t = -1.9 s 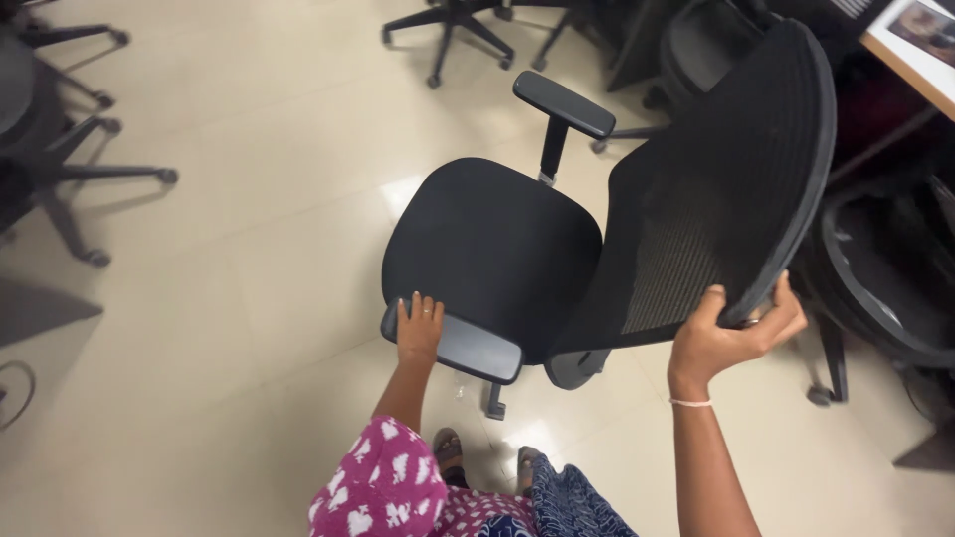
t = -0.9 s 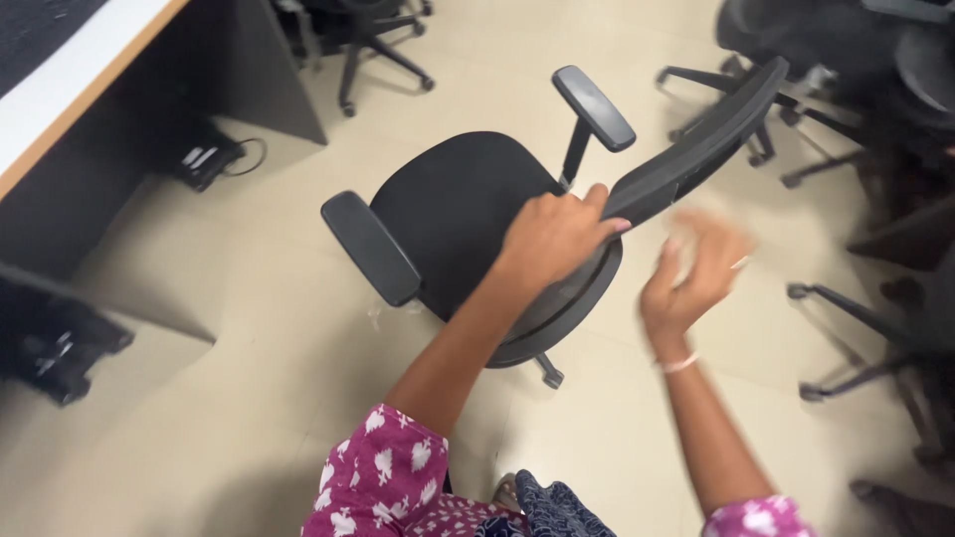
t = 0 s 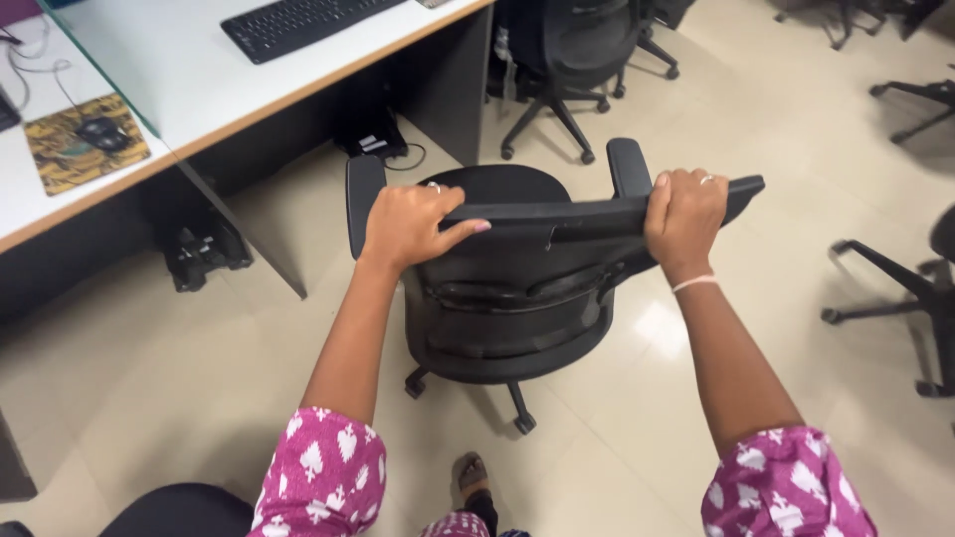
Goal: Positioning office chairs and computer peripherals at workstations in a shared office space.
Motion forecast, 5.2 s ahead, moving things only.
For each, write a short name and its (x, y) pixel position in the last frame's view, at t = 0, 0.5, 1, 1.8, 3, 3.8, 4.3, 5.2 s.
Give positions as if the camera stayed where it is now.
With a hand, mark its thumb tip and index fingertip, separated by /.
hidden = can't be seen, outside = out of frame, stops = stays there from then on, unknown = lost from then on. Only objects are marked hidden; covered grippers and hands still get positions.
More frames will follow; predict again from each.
black mesh-back office chair: (507, 268) (475, 251) (432, 270) (359, 321) (363, 365) stops
left hand: (485, 224)/(446, 209) (411, 193)/(381, 199) (470, 200)/(461, 216) (359, 271)/(360, 293) (536, 123)/(532, 136) (470, 141)/(426, 118) (438, 127)/(398, 116) (406, 130)/(383, 125)
right hand: (659, 176)/(658, 192) (590, 165)/(595, 191) (496, 191)/(514, 207) (453, 262)/(452, 232) (522, 122)/(533, 126) (470, 118)/(447, 82) (441, 113)/(411, 88) (406, 131)/(377, 118)

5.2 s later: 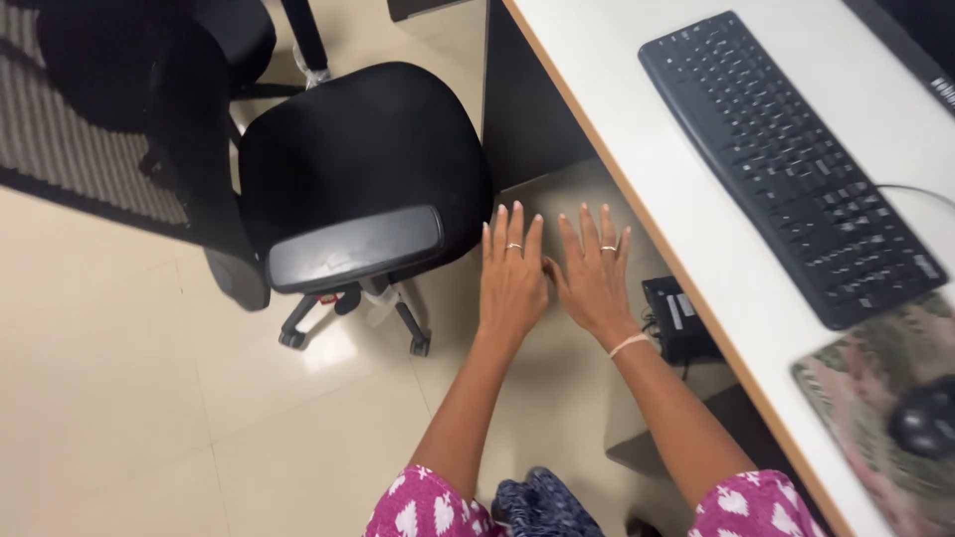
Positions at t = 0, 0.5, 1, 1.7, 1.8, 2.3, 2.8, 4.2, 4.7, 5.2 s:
black mini computer with white labels: (680, 316) (680, 316) (680, 316) (680, 314) (688, 314) (689, 312) (683, 328) (692, 340) stops
left hand: (539, 259)/(534, 215) (538, 259)/(535, 226) (568, 270)/(563, 242) (616, 322)/(631, 291) (631, 326)/(651, 295) (628, 332)/(635, 294) (639, 352)/(649, 311) (631, 349)/(639, 308) (616, 347)/(618, 304) (594, 345)/(597, 302)
right hand: (546, 263)/(564, 217) (549, 262)/(552, 232) (572, 270)/(580, 250) (658, 309)/(675, 302) (679, 314)/(699, 312) (696, 332)/(696, 340) (708, 365)/(708, 370) (628, 356)/(637, 331) (647, 339)/(655, 316) (639, 339)/(659, 317)

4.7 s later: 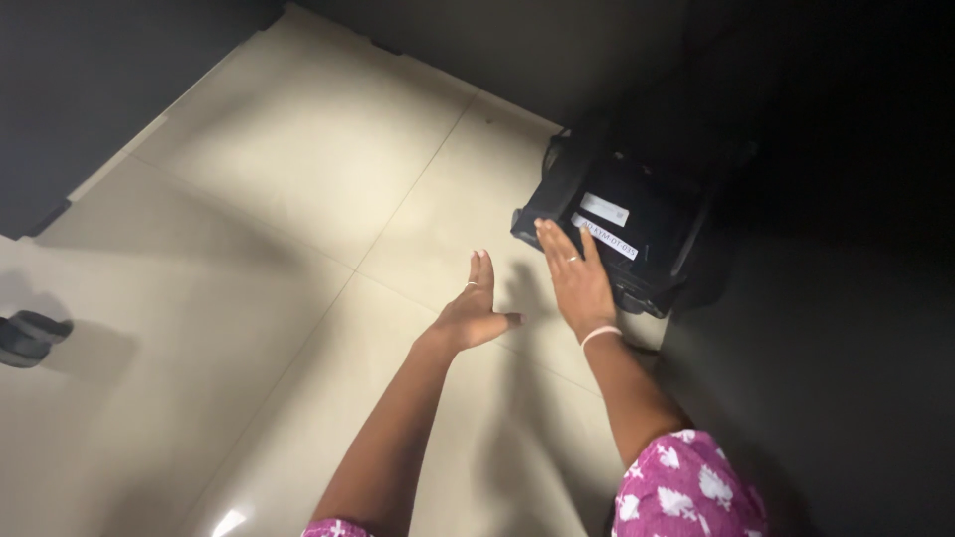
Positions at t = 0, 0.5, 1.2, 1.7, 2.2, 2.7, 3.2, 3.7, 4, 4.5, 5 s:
black mini computer with white labels: (619, 216) (626, 218) (637, 203) stops
left hand: (522, 322)/(474, 250) (487, 347)/(442, 272) (425, 315)/(377, 218) outside unknown
right hand: (555, 272)/(541, 228) (545, 282)/(548, 225) (458, 273)/(477, 208) (100, 208)/(119, 111) unknown

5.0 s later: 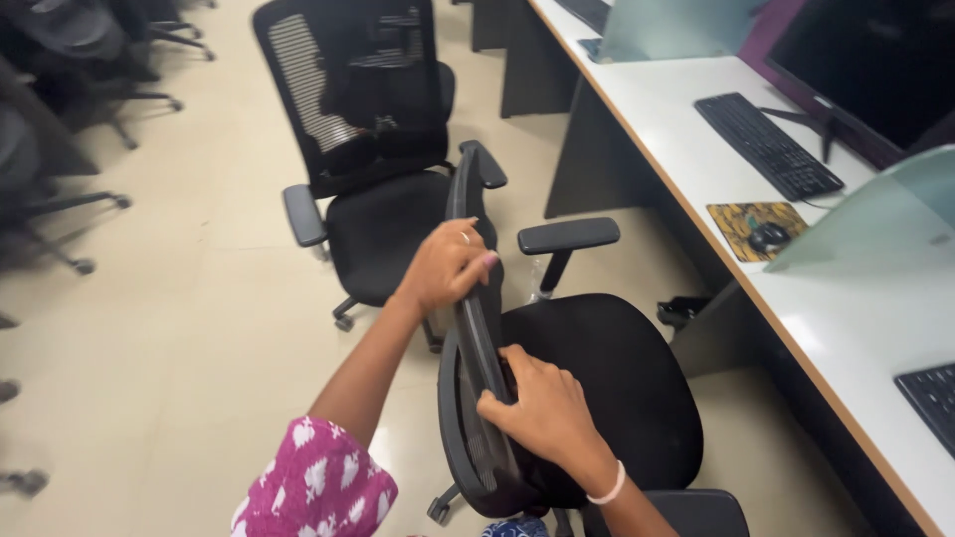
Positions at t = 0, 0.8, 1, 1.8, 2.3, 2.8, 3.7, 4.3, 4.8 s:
black mesh-back office chair: (545, 388) (555, 399) (562, 424) outside outside outside outside outside outside
left hand: (491, 259)/(478, 281) (496, 266)/(494, 266) (502, 303)/(499, 305) (613, 481)/(608, 472) outside outside outside outside outside
right hand: (484, 394)/(500, 358) (494, 424)/(546, 446) (509, 478)/(566, 502) outside outside outside outside outside outside

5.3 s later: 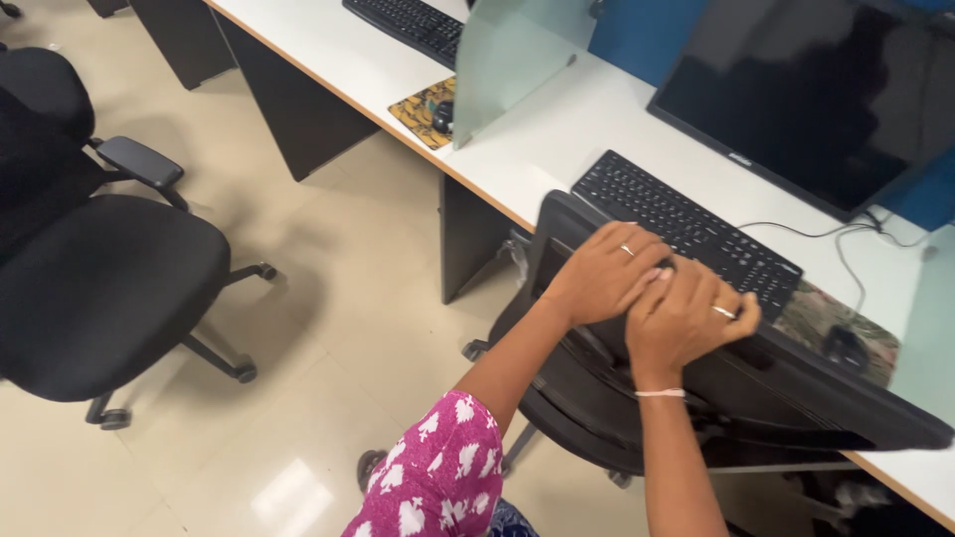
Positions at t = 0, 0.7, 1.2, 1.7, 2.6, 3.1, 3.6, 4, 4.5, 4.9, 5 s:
black mesh-back office chair: (642, 365) (580, 316) (512, 257) stops
yellow patterned mouse pad: (428, 113) (428, 113) (428, 113) (455, 133) (399, 15) (401, 106) outside (432, 129) (422, 111) (438, 13) outside
black wired mouse: (443, 116) (443, 116) (443, 116) (459, 133) (494, 127) (493, 118) (498, 89) (498, 78) (499, 70) stops
left hand: (660, 271)/(664, 247) (470, 211)/(484, 166) (403, 154)/(404, 126) (419, 146)/(415, 132) (416, 40)/(437, 29) (397, 110)/(408, 111) (466, 26)/(469, 23) (443, 145)/(463, 156) (440, 166)/(440, 174) (474, 47)/(483, 52) (479, 38)/(491, 40)
right hand: (672, 271)/(672, 269) (670, 236)/(656, 242) (437, 138)/(440, 138) (436, 145)/(452, 129) (485, 114)/(517, 121) (485, 106)/(515, 109) (483, 83)/(515, 82) (482, 73)/(512, 69) (484, 65)/(512, 62) stops

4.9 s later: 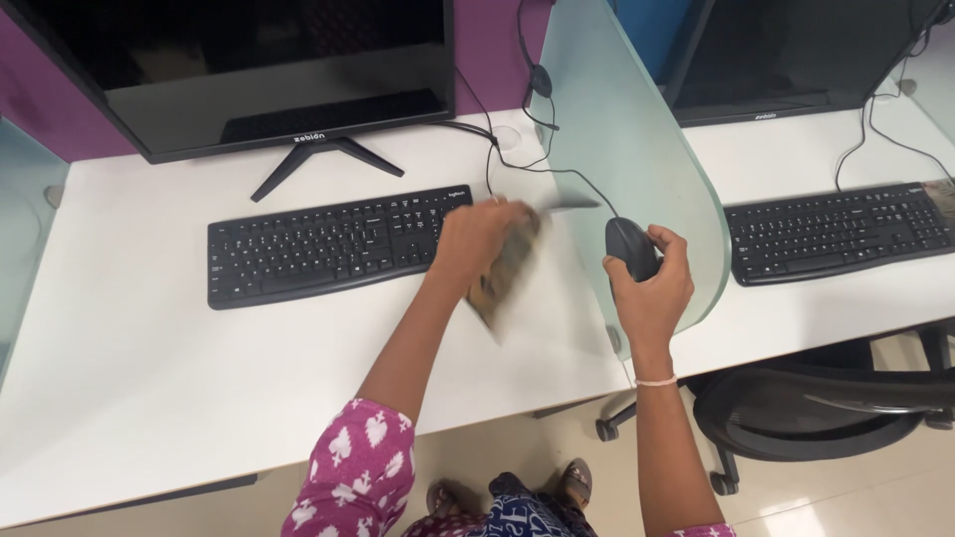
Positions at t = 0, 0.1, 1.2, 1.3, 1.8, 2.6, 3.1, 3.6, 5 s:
yellow patterned mouse pad: (515, 254) (537, 184) (538, 314) (545, 316) (544, 311) (553, 329) stops
black wired mouse: (631, 249) (632, 249) (586, 288) (577, 297) (553, 317) (555, 316) (550, 318) (564, 330) (564, 330)
black keyboard: (345, 246) (345, 246) (345, 246) (345, 246) (345, 246) (345, 246) (345, 246) (345, 246) (351, 326)
left hand: (518, 230)/(532, 227) (513, 215)/(527, 205) (517, 339)/(491, 303) (513, 327)/(499, 290) (500, 326)/(493, 284) (510, 342)/(493, 301) (480, 336)/(467, 308) (309, 315)/(296, 300) (183, 354)/(212, 354)
right hand: (612, 258)/(652, 229) (613, 258)/(654, 230) (566, 298)/(600, 270) (560, 308)/(593, 278) (540, 334)/(567, 298) (546, 335)/(570, 301) (540, 322)/(561, 294) (442, 268)/(454, 269) (481, 266)/(496, 267)

